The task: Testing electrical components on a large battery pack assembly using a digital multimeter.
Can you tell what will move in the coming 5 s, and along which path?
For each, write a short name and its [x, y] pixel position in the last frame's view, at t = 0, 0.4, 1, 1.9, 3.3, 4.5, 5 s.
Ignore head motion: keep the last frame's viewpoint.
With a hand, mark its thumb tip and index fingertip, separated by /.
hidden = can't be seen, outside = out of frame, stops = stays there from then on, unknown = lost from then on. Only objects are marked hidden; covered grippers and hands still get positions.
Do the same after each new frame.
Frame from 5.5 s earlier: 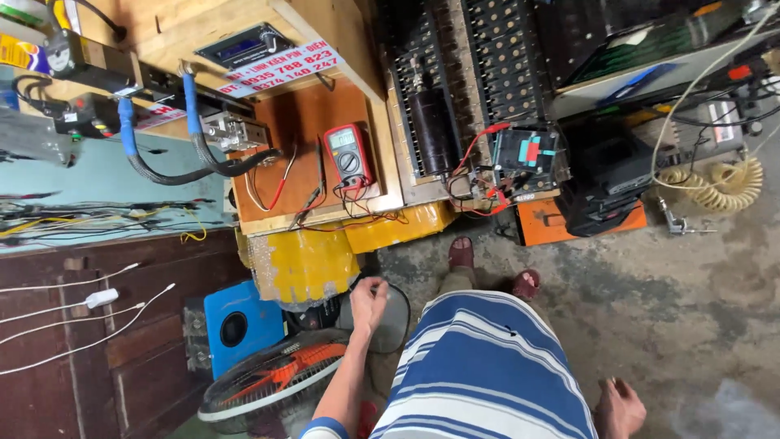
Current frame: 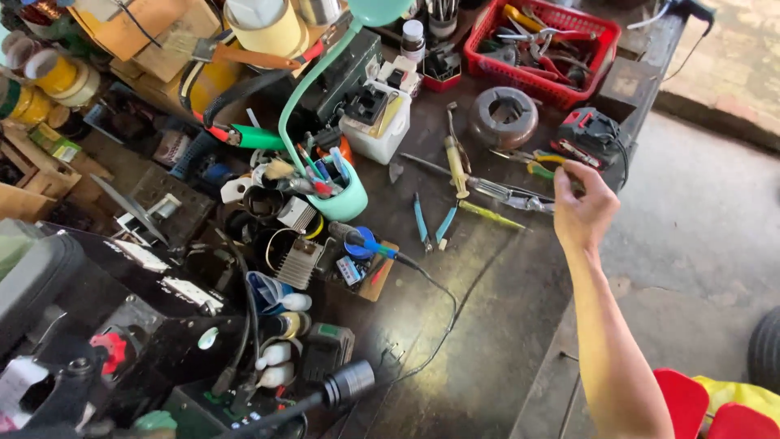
right hand: [559, 177]/[563, 167] [572, 424]/outside outside outside outside outside outside

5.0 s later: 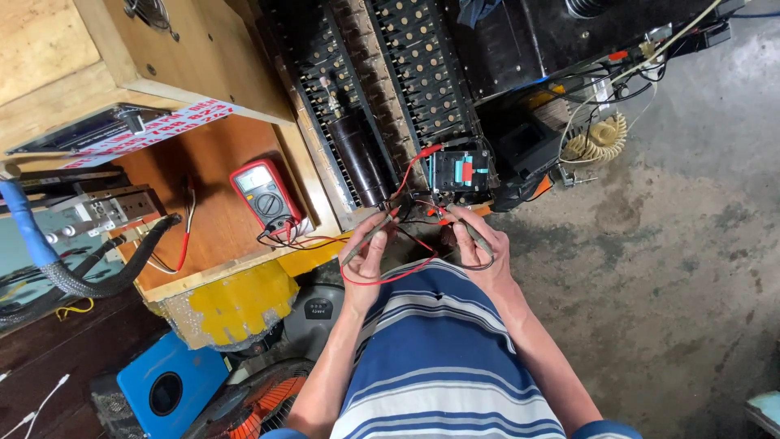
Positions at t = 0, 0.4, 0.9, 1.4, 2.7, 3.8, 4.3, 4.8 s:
multimeter probe with red lead: [369, 235] [371, 236] [404, 169] [420, 138] stops
left hand: [383, 231]/[386, 214] [385, 232]/[388, 215] [422, 171]/[425, 159] [440, 146]/[439, 148] [438, 146]/[440, 146] [440, 145]/[441, 143] [439, 146]/[441, 145] [440, 146]/[438, 151]

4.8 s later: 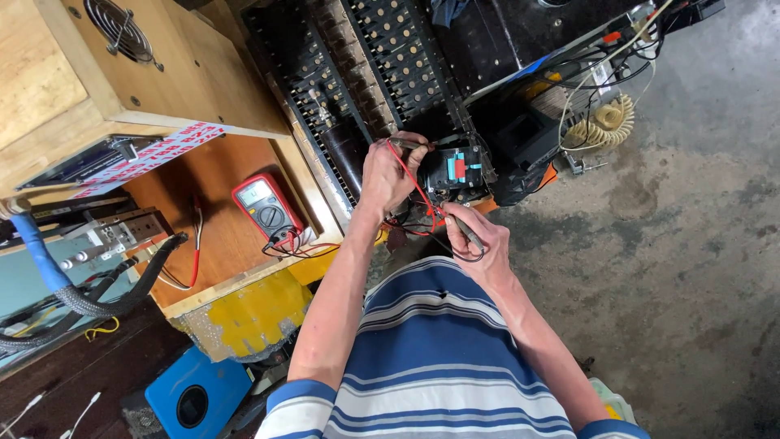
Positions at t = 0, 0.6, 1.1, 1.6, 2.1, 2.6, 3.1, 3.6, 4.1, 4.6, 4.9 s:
multimeter probe with red lead: [407, 144] [405, 206] [426, 215] stops
multimeter probe with black lead: [467, 230] [493, 186] [496, 187] [479, 169] [476, 151] [475, 148] [471, 148] [471, 154] stops
left hand: [427, 148]/[427, 152] [424, 205]/[426, 194] [442, 208]/[442, 199] stops
right hand: [448, 216]/[442, 209] [474, 176]/[466, 166] [476, 176]/[469, 167] [455, 164]/[449, 159] [453, 149]/[449, 149] [451, 146]/[451, 147] [448, 148]/[450, 149] [448, 152]/[446, 154] [448, 154]/[447, 152] [446, 152]/[444, 150] [448, 156]/[449, 155]

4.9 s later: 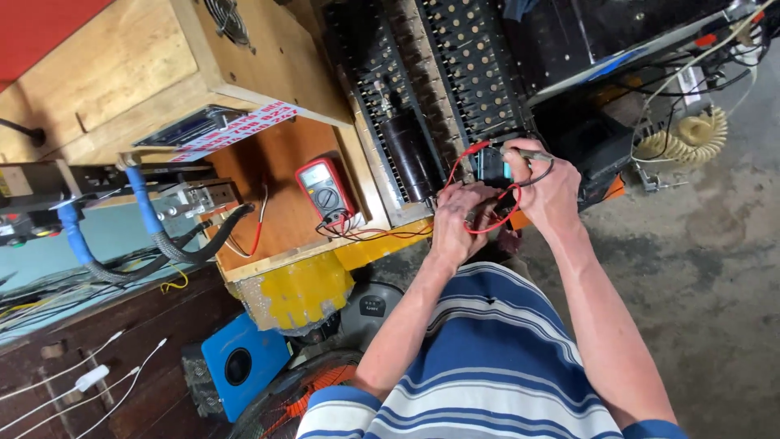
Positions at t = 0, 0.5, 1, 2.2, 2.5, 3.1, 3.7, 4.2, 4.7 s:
multimeter probe with red lead: [479, 209] [467, 197] [471, 161] [490, 160] [488, 160] [489, 160] [485, 175] [497, 205] [497, 204]
multimeter probe with black lead: [529, 154] [565, 196] [550, 214] [541, 215] [543, 213] [543, 213] [569, 218] [597, 204] [591, 197]
left hand: [495, 206]/[496, 196] [486, 195]/[492, 184] [489, 161]/[495, 151] [506, 158]/[512, 148] [503, 160]/[509, 149] [507, 158]/[510, 149] [504, 177]/[509, 166] [517, 203]/[521, 191] [516, 203]/[521, 192]
right hand: [505, 153]/[506, 153] [540, 185]/[533, 174] [529, 207]/[525, 201] [521, 204]/[521, 197] [519, 203]/[519, 198] [517, 204]/[516, 201] [545, 203]/[539, 194] [575, 187]/[570, 174] [568, 182]/[562, 169]

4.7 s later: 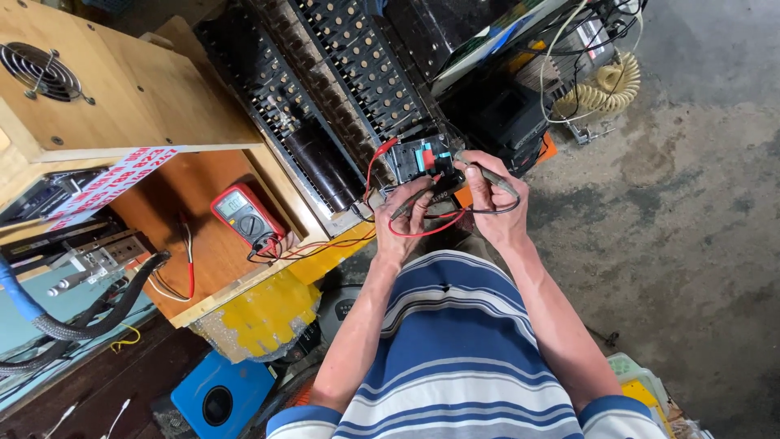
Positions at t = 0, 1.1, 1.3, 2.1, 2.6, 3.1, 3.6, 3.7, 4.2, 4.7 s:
multimeter probe with red lead: [413, 200] [415, 200] [415, 200] [415, 200] [412, 194] [412, 163] [416, 154] stops
multimeter probe with black lead: [494, 178] [468, 166] [466, 168] [468, 170] [493, 181] [495, 193] [495, 214] [493, 213] [485, 214] [477, 219]
left hand: [431, 194]/[433, 183] [433, 191]/[434, 182] [435, 192]/[434, 181] [431, 192]/[433, 183] [431, 191]/[433, 181] [431, 160]/[433, 150] [433, 150]/[436, 141] stops
right hand: [469, 167]/[462, 155] [447, 160]/[440, 153] [446, 161]/[438, 155] [443, 163]/[436, 158] [470, 171]/[462, 160] [472, 183]/[466, 176] [474, 202]/[467, 198] [473, 202]/[467, 197] [464, 204]/[459, 195] [460, 201]/[453, 195]

